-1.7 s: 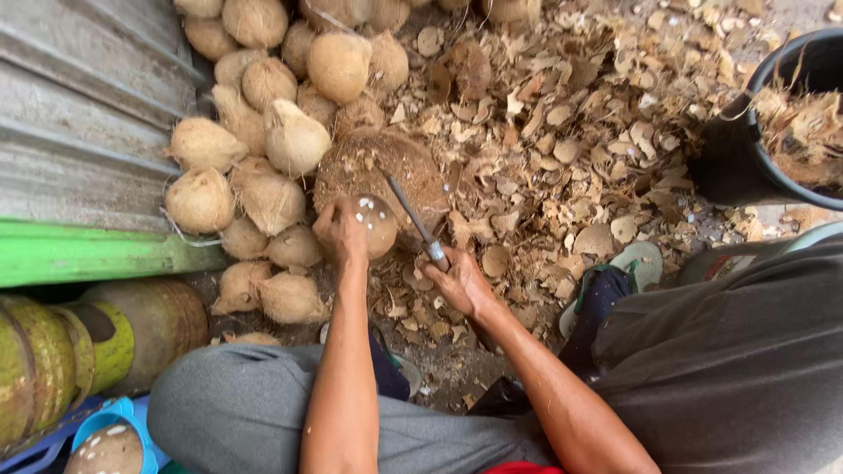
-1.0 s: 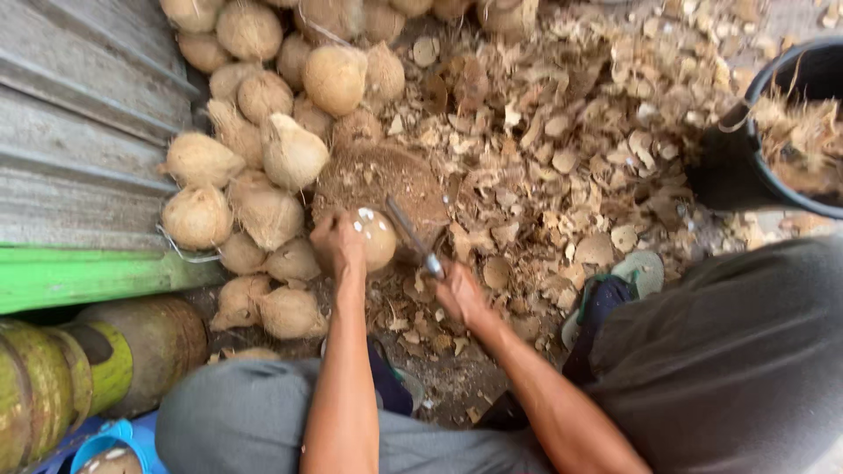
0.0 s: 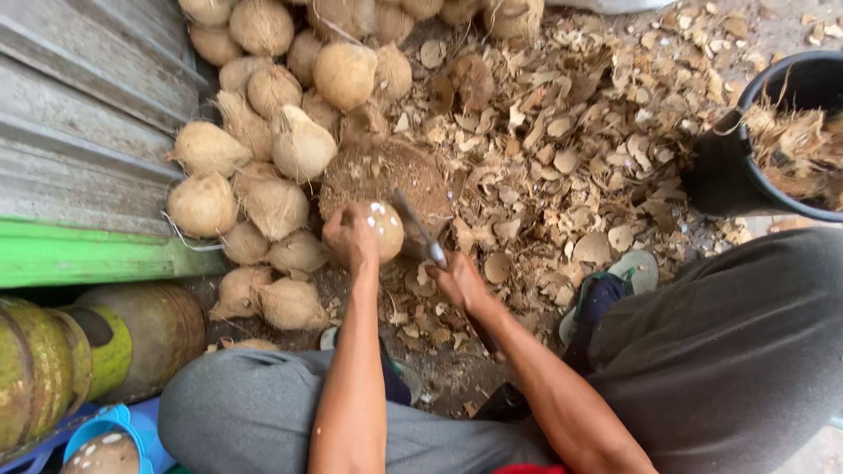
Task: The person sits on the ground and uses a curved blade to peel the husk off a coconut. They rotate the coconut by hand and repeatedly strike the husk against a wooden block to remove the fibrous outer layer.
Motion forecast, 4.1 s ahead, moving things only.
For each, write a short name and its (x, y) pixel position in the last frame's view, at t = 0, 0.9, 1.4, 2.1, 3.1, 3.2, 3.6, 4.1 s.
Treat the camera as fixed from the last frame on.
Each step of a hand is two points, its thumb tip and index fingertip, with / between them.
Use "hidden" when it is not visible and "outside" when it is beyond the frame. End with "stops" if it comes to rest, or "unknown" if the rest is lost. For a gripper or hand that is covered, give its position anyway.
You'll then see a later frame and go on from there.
small cleaver with wooden handle: (435, 253) (436, 255) (436, 263) (469, 230) (460, 249) (449, 252) (441, 248) (445, 255)
left hand: (353, 205)/(357, 204) (352, 198)/(364, 197) (354, 194)/(370, 200) (374, 223)/(328, 196) outside outside (183, 447)/(160, 448) (164, 288)/(147, 254)
right hand: (425, 271)/(427, 278) (431, 268)/(432, 272) (433, 262)/(433, 269) (458, 252)/(465, 252) (454, 271)/(452, 265) (446, 278)/(450, 282) (432, 265)/(441, 263) (431, 267)/(438, 279)

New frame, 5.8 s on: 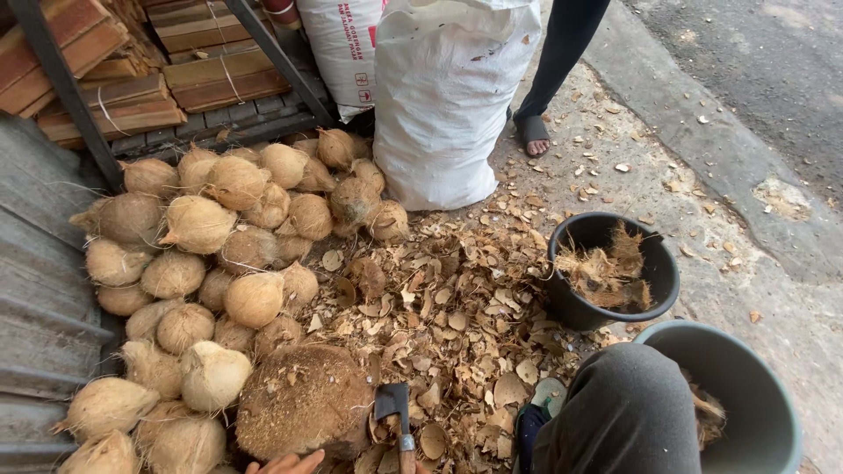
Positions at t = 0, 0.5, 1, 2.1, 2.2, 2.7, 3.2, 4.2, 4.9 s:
small cleaver with wooden handle: (406, 441) (403, 430) (403, 427) (404, 428) (401, 424) (404, 429) (403, 424) (396, 416) (432, 466)
round tan coconut: (254, 299) (254, 299) (254, 299) (254, 299) (254, 299) (254, 299) (254, 299) (254, 299) (251, 280)
left hand: outside/(305, 449) outside/(323, 450) outside/(329, 446) (246, 372)/(83, 368) (235, 370)/(67, 389) (219, 378)/(127, 347) outside/(305, 417) (264, 469)/(245, 424) (268, 312)/(209, 280)
right hand: (388, 439)/(397, 436) (387, 464)/(396, 468) (391, 461)/(399, 466) (388, 461)/(396, 464) (387, 460)/(395, 461) (388, 459)/(397, 462) (386, 457)/(398, 456) (387, 436)/(393, 439) outside

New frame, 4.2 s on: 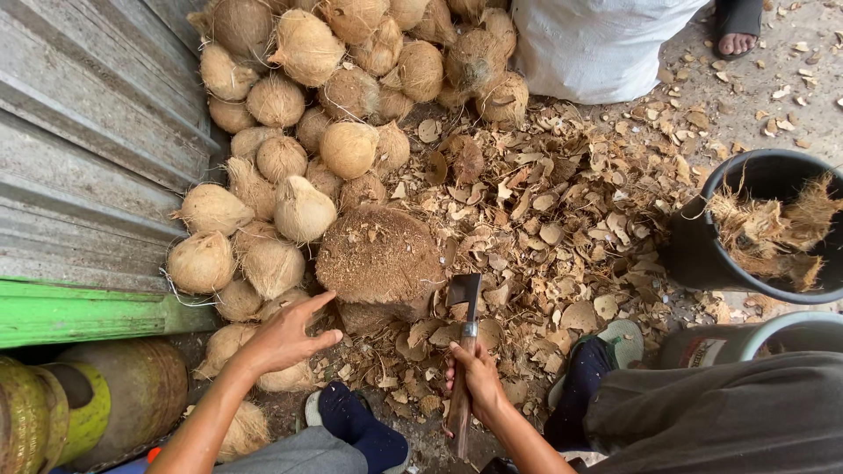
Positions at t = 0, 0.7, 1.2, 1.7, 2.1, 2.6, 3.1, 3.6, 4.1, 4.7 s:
small cleaver with wooden handle: (469, 329) (489, 379) (500, 426) (493, 371) (495, 319) (456, 329) (447, 339) (465, 346) (497, 311) (492, 303)
round tan coconut: (349, 150) (362, 143) (329, 116) (386, 278) (387, 295) (383, 286) (374, 300) (379, 281) (406, 272) (411, 279)
left hand: (343, 334)/(333, 286) (373, 185)/(323, 133) (365, 134)/(288, 74) (411, 295)/(377, 239) (392, 277)/(372, 260) (363, 281)/(368, 281) (372, 274)/(363, 275) (405, 302)/(355, 249) (399, 242)/(393, 240) (417, 233)/(405, 228)
right hand: (455, 343)/(459, 347) (470, 399)/(472, 403) (483, 427)/(483, 423) (473, 386)/(474, 393) (472, 331)/(479, 316) (437, 347)/(448, 358) (432, 354)/(442, 371) (446, 364)/(462, 376) (461, 311)/(462, 332) (466, 307)/(467, 318)

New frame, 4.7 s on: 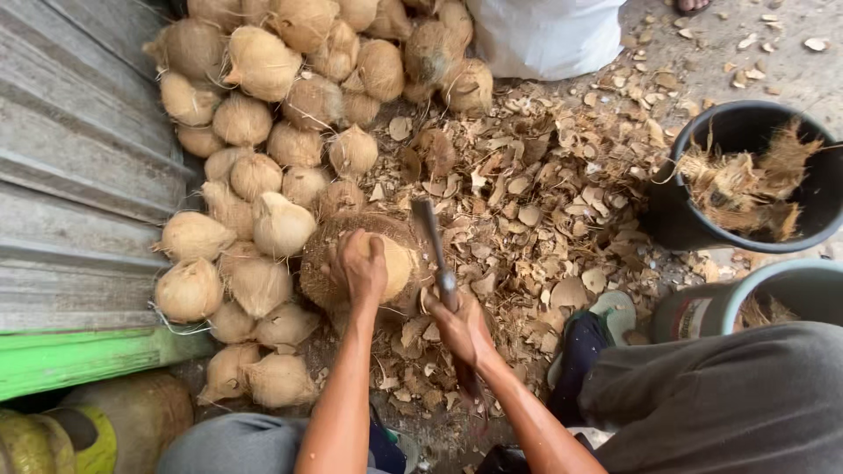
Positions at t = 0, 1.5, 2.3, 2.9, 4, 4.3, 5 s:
small cleaver with wooden handle: (447, 280) (462, 276) (462, 276) (462, 276) (433, 292) (454, 284) (448, 287)
round tan coconut: (377, 267) (343, 273) (335, 257) (352, 258) (363, 273) (365, 272) (365, 279)
left hand: (375, 221)/(364, 217) (323, 247)/(322, 250) (346, 236)/(311, 235) (351, 235)/(308, 234) (345, 260)/(331, 255) (346, 262)/(330, 257) (355, 260)/(335, 252)
right hand: (434, 287)/(437, 298) (390, 275)/(393, 275) (466, 324)/(473, 332) (576, 213)/(589, 199) (430, 319)/(443, 332) (437, 320)/(444, 327) (438, 315)/(449, 329)

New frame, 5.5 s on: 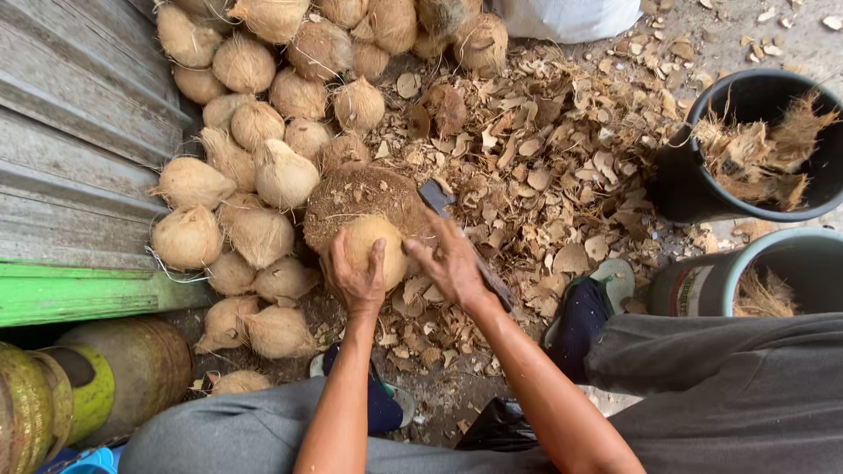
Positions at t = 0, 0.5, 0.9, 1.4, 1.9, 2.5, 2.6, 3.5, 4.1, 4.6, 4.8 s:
small cleaver with wooden handle: (460, 237) (457, 231) (457, 231) (465, 236) (452, 222) (453, 278) (448, 274) (419, 283) (433, 291) (428, 279) (423, 261)
round tan coconut: (370, 253) (366, 258) (354, 258) (367, 259) (367, 258) (383, 255) (375, 253) (363, 255) (362, 266) stops
tuft of coconut husk fiber: hidden (416, 255) (747, 79) hidden hidden hidden hidden hidden hidden hidden hidden
left hand: (377, 244)/(344, 232) (383, 240)/(343, 230) (353, 239)/(322, 240) (361, 242)/(333, 239) (368, 235)/(328, 235) (349, 223)/(342, 226) (340, 225)/(344, 239) (331, 225)/(344, 235) (334, 235)/(343, 241) (334, 235)/(345, 237) (339, 248)/(341, 245)
right hand: (415, 250)/(428, 219) (420, 252)/(423, 257) (742, 102)/(737, 98) (481, 281)/(489, 262) (450, 263)/(471, 231) (451, 305)/(458, 285) (444, 300)/(449, 291) (415, 298)/(426, 310) (421, 295)/(425, 306) (423, 301)/(429, 303) (425, 301)/(436, 309)

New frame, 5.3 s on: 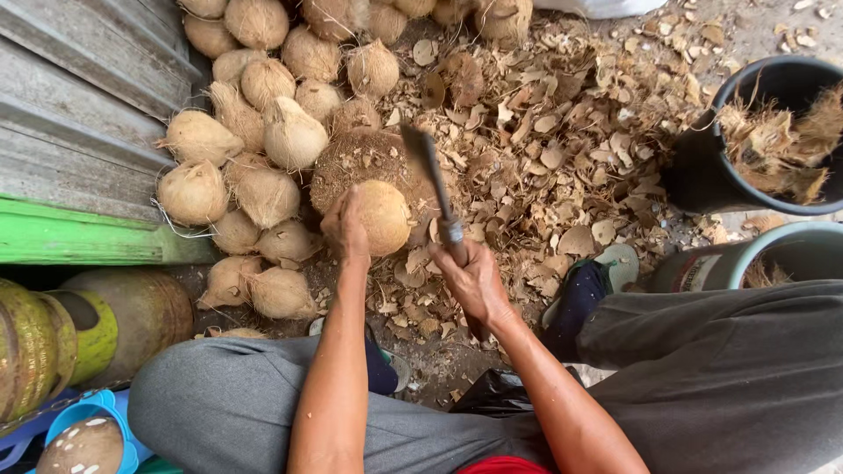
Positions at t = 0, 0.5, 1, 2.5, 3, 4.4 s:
small cleaver with wooden handle: (450, 232) (449, 251) (450, 249) (437, 250) (437, 245) (443, 232)
right hand: (440, 261)/(454, 276) (428, 263)/(432, 273) (439, 255)/(448, 273) (425, 270)/(439, 275) (425, 264)/(436, 282) (426, 262)/(436, 274)

